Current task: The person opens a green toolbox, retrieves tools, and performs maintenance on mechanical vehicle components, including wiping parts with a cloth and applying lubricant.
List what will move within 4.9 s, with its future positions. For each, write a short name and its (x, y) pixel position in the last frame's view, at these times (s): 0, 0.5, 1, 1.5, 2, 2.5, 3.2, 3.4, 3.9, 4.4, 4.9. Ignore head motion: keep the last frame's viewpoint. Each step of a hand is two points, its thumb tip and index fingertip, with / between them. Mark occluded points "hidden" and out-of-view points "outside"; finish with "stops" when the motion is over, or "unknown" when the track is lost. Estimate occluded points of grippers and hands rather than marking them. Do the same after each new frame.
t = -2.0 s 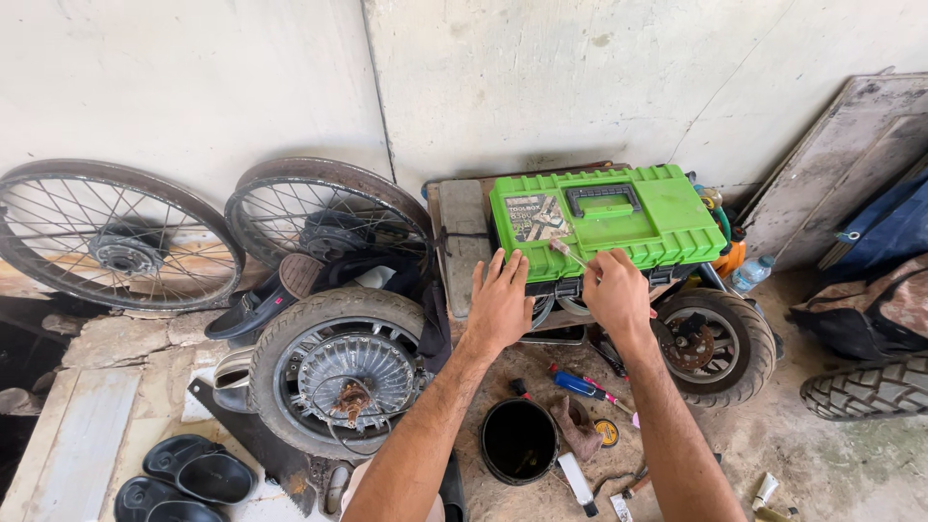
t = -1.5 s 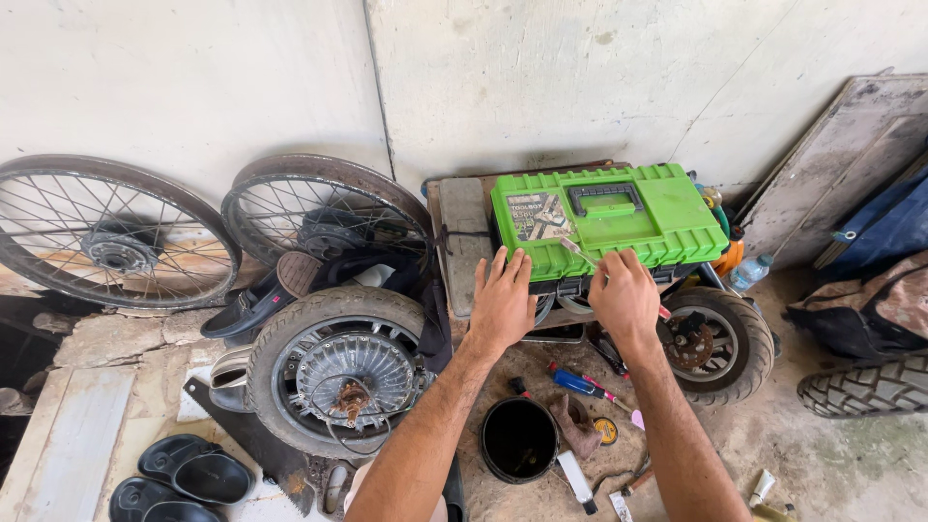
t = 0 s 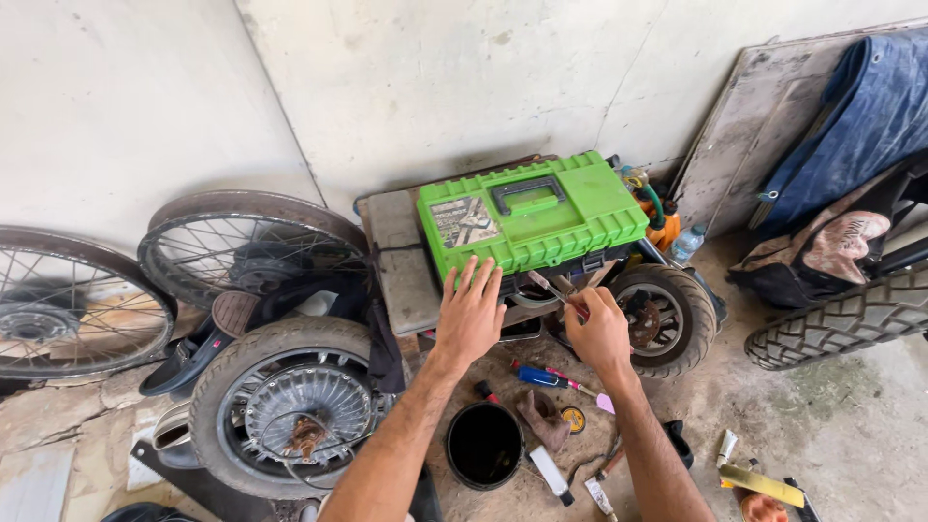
red and white toothbrush: (558, 294) (563, 253) (628, 236) (608, 244) (629, 236) (634, 214) (591, 189) (604, 175) (591, 172) (542, 187) (521, 177)
left hand: (502, 308)/(495, 269) (509, 239)/(524, 213) (547, 222)/(553, 207) (543, 221)/(543, 209) (550, 222)/(545, 213) (553, 223)/(545, 209) (560, 229)/(540, 197) (561, 230)/(539, 199) (562, 229)/(538, 202) (556, 228)/(543, 201) (521, 213)/(518, 197)
right hand: (567, 308)/(573, 302) (574, 255)/(572, 250) (644, 239)/(642, 235) (623, 248)/(622, 242) (640, 249)/(639, 242) (652, 217)/(648, 212) (604, 192)/(606, 197) (606, 180)/(610, 182) (602, 174)/(603, 178) (549, 193)/(548, 191) (534, 178)/(534, 176)

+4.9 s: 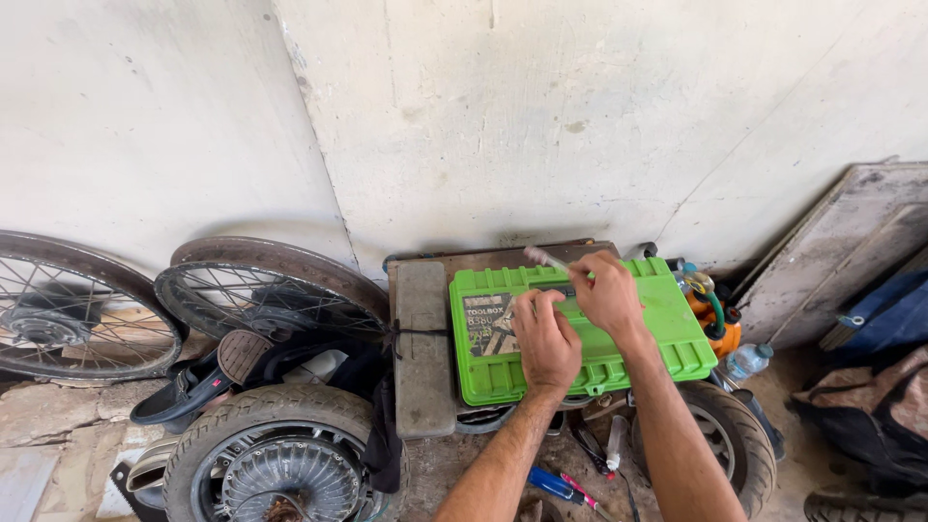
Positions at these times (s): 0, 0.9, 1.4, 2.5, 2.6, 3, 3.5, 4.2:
red and white toothbrush: (564, 265) (527, 266) (566, 278) (730, 414) (708, 426) (661, 423) (682, 426) (676, 416)
left hand: (557, 312)/(557, 295) (547, 303)/(544, 290) (546, 303)/(546, 294) (613, 357)/(609, 344) (627, 386)/(630, 359) (630, 424)/(656, 359) (629, 422)/(654, 357) (639, 396)/(653, 359)
right hand: (579, 270)/(580, 267) (539, 277)/(538, 268) (577, 289)/(578, 280) (697, 421)/(701, 424) (685, 412)/(678, 416) (641, 415)/(633, 400) (655, 415)/(654, 415) (653, 389)/(663, 413)

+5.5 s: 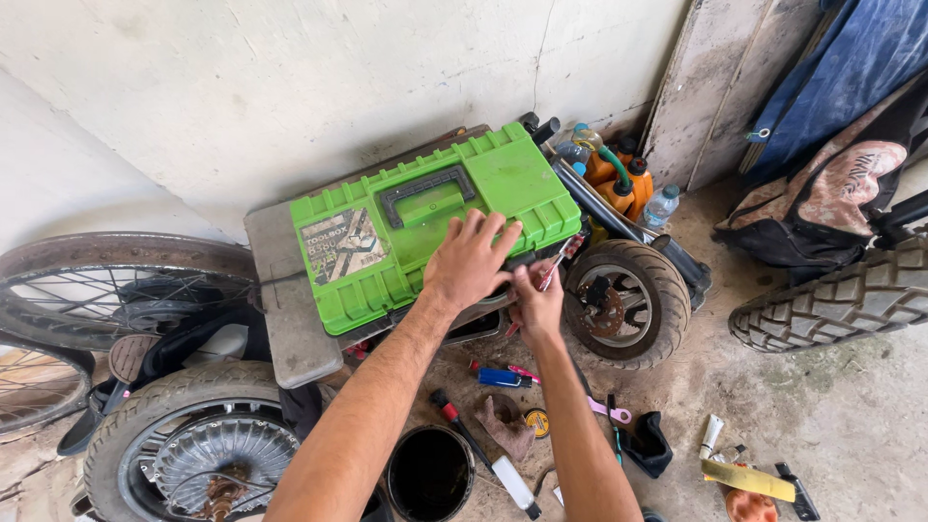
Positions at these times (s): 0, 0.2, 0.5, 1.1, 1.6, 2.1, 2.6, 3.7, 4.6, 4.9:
left hand: (510, 284)/(512, 228) (496, 265)/(516, 227) (508, 287)/(512, 229) (511, 266)/(512, 228) (511, 269)/(511, 228) (513, 274)/(510, 232) (516, 266)/(514, 231) (516, 269)/(510, 227) (510, 261)/(509, 216) (512, 258)/(506, 216)
right hand: (525, 268)/(529, 268) (514, 284)/(514, 288) (534, 273)/(523, 278) (532, 272)/(528, 283) (526, 271)/(523, 275) (528, 274)/(521, 282) (533, 269)/(531, 280) (520, 266)/(525, 278) (527, 262)/(530, 273) (522, 263)/(527, 268)

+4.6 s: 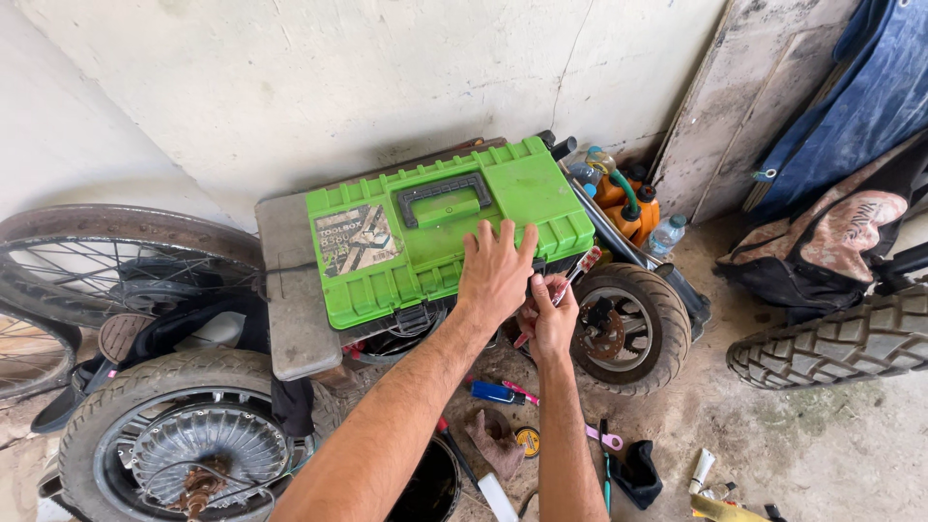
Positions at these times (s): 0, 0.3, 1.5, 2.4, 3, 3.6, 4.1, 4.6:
green and black toolbox: (450, 232) (447, 233) (447, 235) (447, 230) (434, 234) stops
red and white toothbrush: (566, 287) (561, 287) (561, 290) (459, 324) (455, 320) (458, 322) (450, 327) (464, 327)
left hand: (523, 275)/(526, 230) (526, 272)/(524, 229) (527, 279)/(525, 235) (389, 320)/(389, 256) (388, 306)/(394, 262) (417, 310)/(398, 263) stops
right hand: (539, 277)/(541, 288) (535, 278)/(538, 283) (528, 282)/(530, 289) (430, 323)/(434, 313) (433, 304)/(437, 319) (437, 300)/(441, 321) (437, 314)/(437, 315) (432, 319)/(446, 317)

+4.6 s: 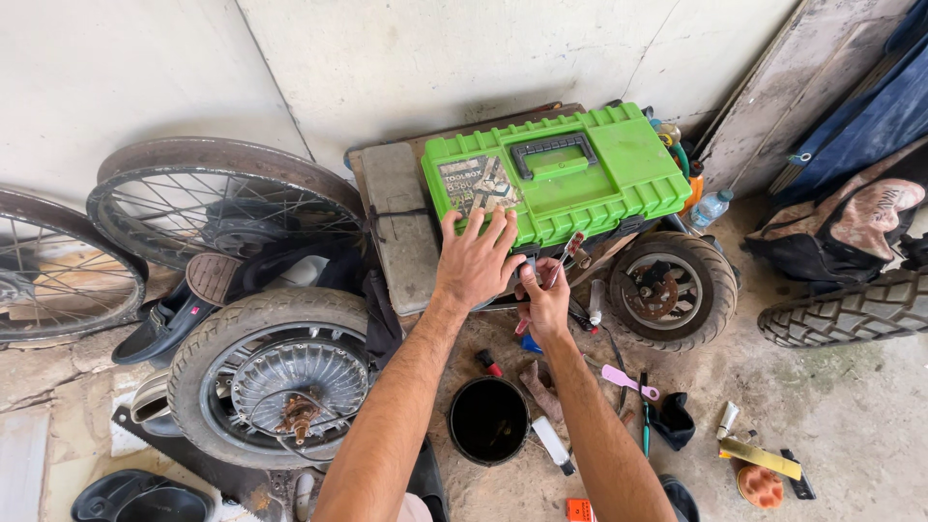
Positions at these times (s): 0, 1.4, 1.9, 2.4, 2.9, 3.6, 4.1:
green and black toolbox: (555, 181) (551, 176) (559, 178) (556, 151) (551, 122) (545, 132) (545, 132)
red and white toothbrush: (554, 276) (652, 224) (658, 220) (655, 185) (647, 157) (617, 166) (455, 239)
left hand: (522, 257)/(508, 215) (514, 268)/(514, 207) (517, 265)/(519, 204) (516, 235)/(515, 176) (508, 204)/(509, 142) (492, 213)/(473, 153) (389, 241)/(369, 235)
right hand: (526, 267)/(534, 266) (592, 235)/(669, 206) (592, 230)/(681, 205) (591, 198)/(675, 170) (583, 170)/(666, 143) (585, 188)/(630, 156) (448, 258)/(468, 241)

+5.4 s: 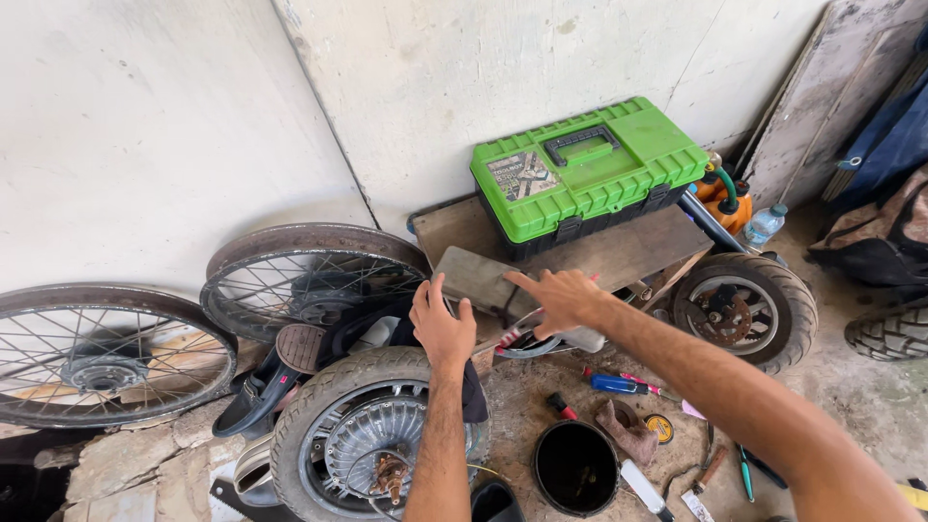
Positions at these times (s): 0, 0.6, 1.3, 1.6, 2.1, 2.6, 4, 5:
red and white toothbrush: (534, 320) (636, 301) (663, 272) (658, 272) (648, 348) (594, 451) (609, 398) (670, 415)
flat gray case tied with a black band: (510, 297) (593, 285) (610, 256) stops
round black can: (576, 467) (576, 467) (576, 467) (576, 467) (576, 467) (576, 467) (541, 401) (533, 410)
left hand: (464, 302)/(439, 277) (543, 322)/(518, 289) (571, 302)/(555, 279) (569, 300)/(553, 278) (576, 349)/(567, 318) (555, 453)/(547, 435) (596, 459)/(589, 446) (612, 419)/(617, 398)
right hand: (543, 338)/(510, 269) (641, 309)/(603, 261) (670, 265)/(655, 231) (670, 264)/(657, 229) (655, 355)/(662, 349) (597, 471)/(603, 432) (613, 414)/(616, 411) (646, 425)/(648, 415)

